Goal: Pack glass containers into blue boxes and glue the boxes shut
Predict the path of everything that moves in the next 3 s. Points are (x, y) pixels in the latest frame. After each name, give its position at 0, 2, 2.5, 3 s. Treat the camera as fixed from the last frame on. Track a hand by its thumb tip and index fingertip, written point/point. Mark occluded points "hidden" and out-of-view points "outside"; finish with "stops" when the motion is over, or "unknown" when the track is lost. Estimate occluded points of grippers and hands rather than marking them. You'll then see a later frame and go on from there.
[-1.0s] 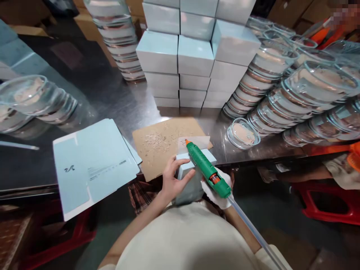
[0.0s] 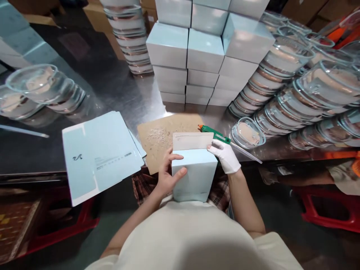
light blue cardboard box: (194, 173) hidden (182, 152) (185, 152)
round glass container: (248, 133) (250, 137) (246, 131) (248, 164)
right hand: (207, 145)/(207, 142) (243, 143)/(245, 136) (242, 135)/(246, 129) (273, 180)/(254, 157)

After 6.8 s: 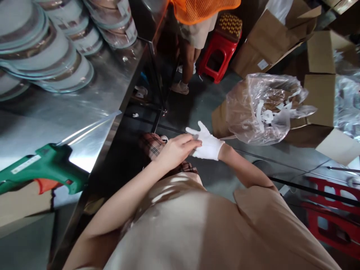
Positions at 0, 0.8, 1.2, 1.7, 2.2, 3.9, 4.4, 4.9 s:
left hand: (197, 144)/(202, 145) (202, 138)/(199, 138) (163, 125)/(161, 124) (198, 124)/(196, 124) (182, 123)/(180, 119) (191, 129)/(192, 125) (154, 125)/(152, 129) (188, 135)/(189, 131)

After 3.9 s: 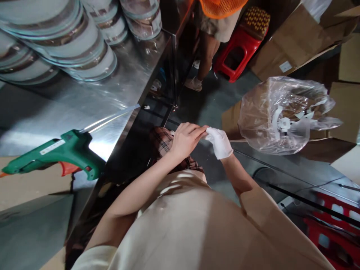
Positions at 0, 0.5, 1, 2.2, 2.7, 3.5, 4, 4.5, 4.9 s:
left hand: (208, 133)/(208, 128) (170, 123)/(167, 127) (204, 138)/(205, 134) (195, 134)/(195, 134) (205, 154)/(209, 154) (211, 152)/(215, 149) (158, 126)/(161, 140) (204, 133)/(200, 137) (202, 141)/(200, 143)
right hand: (203, 128)/(202, 131) (223, 126)/(211, 128) (219, 122)/(200, 125) (193, 146)/(185, 127) unknown

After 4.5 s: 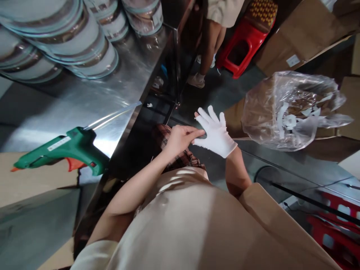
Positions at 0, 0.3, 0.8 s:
left hand: (205, 130)/(201, 134) (203, 138)/(201, 141) (214, 145)/(216, 141)
right hand: (193, 139)/(193, 113) (194, 144)/(193, 116) (198, 127)/(193, 113)

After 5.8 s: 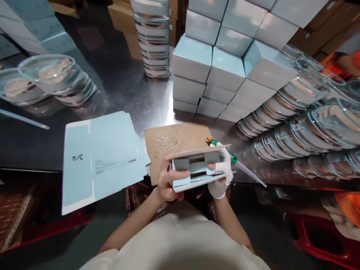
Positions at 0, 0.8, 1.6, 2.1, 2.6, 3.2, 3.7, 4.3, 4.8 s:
green hot glue gun: (222, 149) (222, 149) (251, 158) (240, 169) (229, 180) (219, 152) stops
light blue cardboard box: (197, 170) (183, 195) (197, 203) (208, 206) (205, 200) (199, 207) (205, 217) (215, 217) (234, 134)
left hand: (180, 193)/(184, 169) (172, 190)/(165, 176) (188, 179)/(184, 172) (203, 182)/(198, 174) (195, 182)/(190, 175) (183, 183)/(179, 174) (188, 184)/(181, 172) (190, 174)/(189, 173) (156, 155)/(137, 126)
right hand: (210, 162)/(212, 150) (237, 161)/(234, 163) (239, 170)/(243, 169) unknown

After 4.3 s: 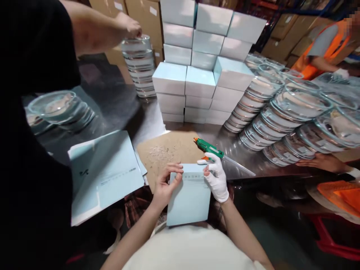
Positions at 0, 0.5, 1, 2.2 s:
light blue cardboard box: (189, 194) (183, 123) (195, 69) (186, 66)
flat light blue box blank: (105, 173) (105, 173) hidden (142, 187)
left hand: (178, 172)/(179, 173) (142, 155)/(128, 137) unknown
right hand: (205, 174)/(205, 168) (203, 141)/(200, 132) (198, 84)/(208, 64) (163, 160)/(160, 149)

